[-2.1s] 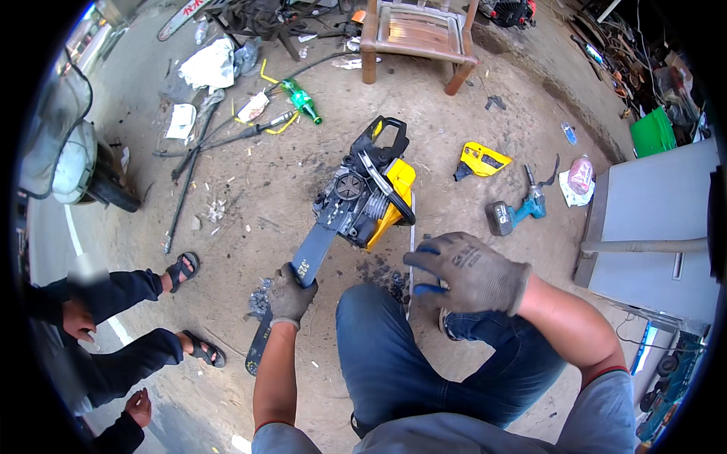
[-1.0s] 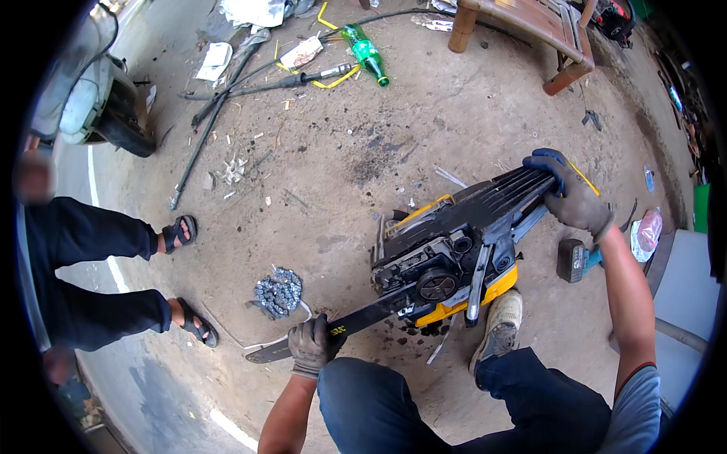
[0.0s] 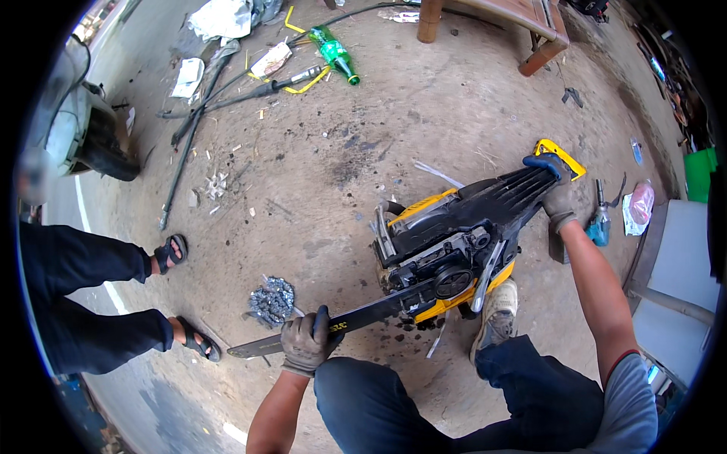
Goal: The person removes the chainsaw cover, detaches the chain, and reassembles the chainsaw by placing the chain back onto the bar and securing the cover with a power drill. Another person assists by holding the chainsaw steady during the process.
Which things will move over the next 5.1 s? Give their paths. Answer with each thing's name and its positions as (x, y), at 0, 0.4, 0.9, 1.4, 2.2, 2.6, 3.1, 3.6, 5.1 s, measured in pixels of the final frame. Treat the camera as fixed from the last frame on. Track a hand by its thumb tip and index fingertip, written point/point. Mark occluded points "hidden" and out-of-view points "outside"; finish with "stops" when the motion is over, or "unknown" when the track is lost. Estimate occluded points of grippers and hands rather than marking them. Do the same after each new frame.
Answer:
yellow and black chainsaw: (445, 252) (446, 252) (431, 229) (422, 174) (417, 166) (422, 171) (412, 174) (399, 170) (428, 183)
left hand: (341, 329)/(324, 308) (338, 329)/(321, 306) (324, 316)/(303, 286) (314, 271)/(293, 239) (319, 262)/(289, 228) (313, 285)/(278, 236) (313, 281)/(279, 235) (297, 265)/(265, 226) (320, 263)/(290, 210)
right hand: (535, 174)/(530, 161) (532, 172)/(526, 160) (498, 148)/(518, 117) (487, 168)/(486, 152) (461, 205)/(472, 187) (464, 207)/(476, 192) (457, 185)/(461, 141) (442, 179)/(450, 136) (460, 203)/(477, 160)

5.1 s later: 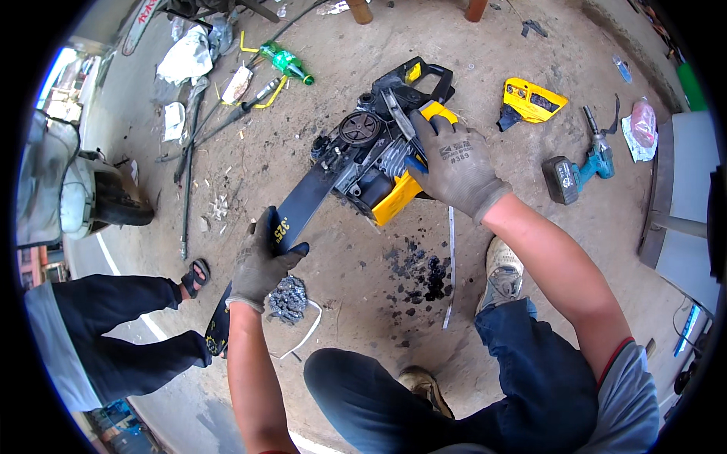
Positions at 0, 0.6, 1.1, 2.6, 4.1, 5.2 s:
saw chain: (287, 299) (287, 299) (291, 294) (173, 432) hidden hidden
left hand: (303, 251)/(269, 211) (290, 320)/(290, 310) (286, 298)/(264, 294) (144, 436)/(142, 428) unknown
right hand: (416, 163)/(422, 117) (409, 158)/(411, 109) (431, 159)/(426, 112) (270, 397)/(256, 352) unknown

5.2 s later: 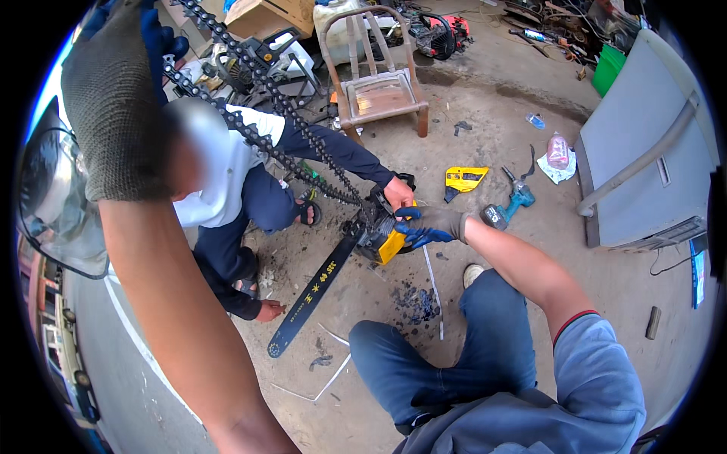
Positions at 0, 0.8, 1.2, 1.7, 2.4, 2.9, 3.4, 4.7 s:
saw chain: (267, 119) (307, 300) (320, 308) (326, 306) (320, 313) (289, 317) (280, 304) (336, 306)
left hand: (142, 45)/outside (162, 359)/(169, 357) unknown
right hand: (408, 241)/(394, 226) (411, 188)/(402, 189) (405, 203)/(399, 203) (407, 215)/(401, 209) (422, 196)/(420, 202) (424, 202)/(416, 210) (414, 224)/(408, 224) (374, 195)/(377, 191)

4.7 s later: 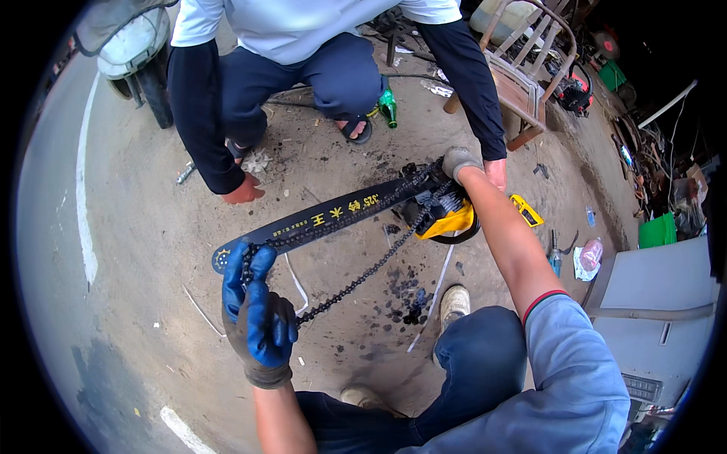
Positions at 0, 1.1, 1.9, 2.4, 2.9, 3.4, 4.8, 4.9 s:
saw chain: (346, 252) (319, 223) (311, 244) (307, 231) (312, 246) (290, 245) (301, 233) (302, 234)
left hand: (250, 287)/(243, 242) (193, 286)/(188, 246) (200, 295)/(198, 258) (195, 287)/(194, 256) (203, 291)/(203, 257) (201, 274)/(198, 258) (209, 254)/(222, 266) (209, 254)/(222, 265)
right hand: (449, 162)/(450, 160) (423, 158)/(428, 153) (418, 171)/(409, 161) (422, 170)/(409, 159) (428, 172)/(414, 166) (301, 196)/(293, 182) (242, 230)/(250, 221) (241, 228)/(250, 221)

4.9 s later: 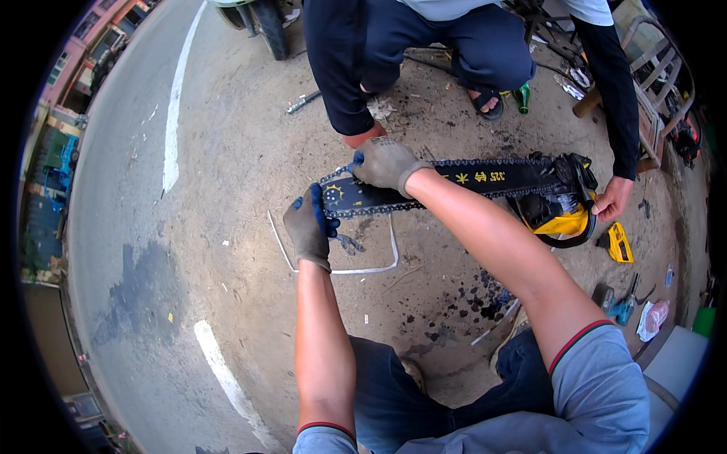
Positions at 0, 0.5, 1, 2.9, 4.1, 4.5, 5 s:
left hand: (313, 184)/(324, 200) (314, 180)/(325, 191) (313, 181)/(323, 198) (303, 201)/(322, 199) stops
right hand: (357, 168)/(367, 163) (358, 167)/(364, 162) (356, 172)/(359, 165) (478, 157)/(474, 151) (497, 151)/(500, 144) (500, 160)/(505, 149) (456, 160)/(449, 158)

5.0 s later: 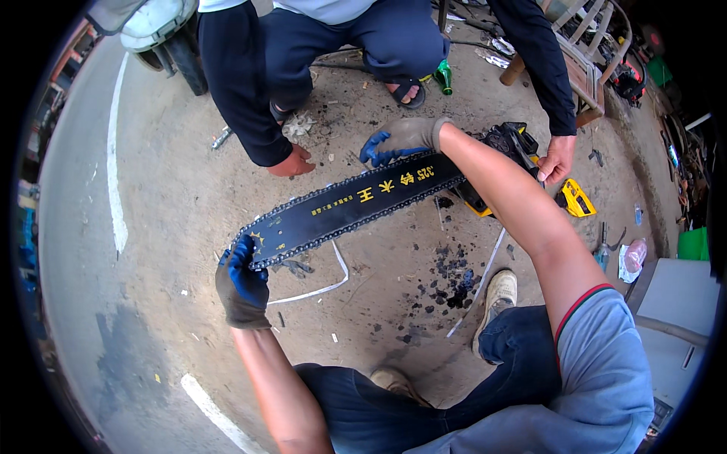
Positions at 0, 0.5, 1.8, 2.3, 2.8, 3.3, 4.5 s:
saw chain: (352, 204) (351, 202) (370, 206) (372, 206) (371, 203) (370, 200) (365, 203)
right hand: (378, 161)/(373, 160) (371, 169)/(363, 171) (459, 185)/(449, 186) (468, 178)/(456, 182) (474, 176)/(461, 178) (479, 171)/(464, 171) (464, 169)/(451, 173)

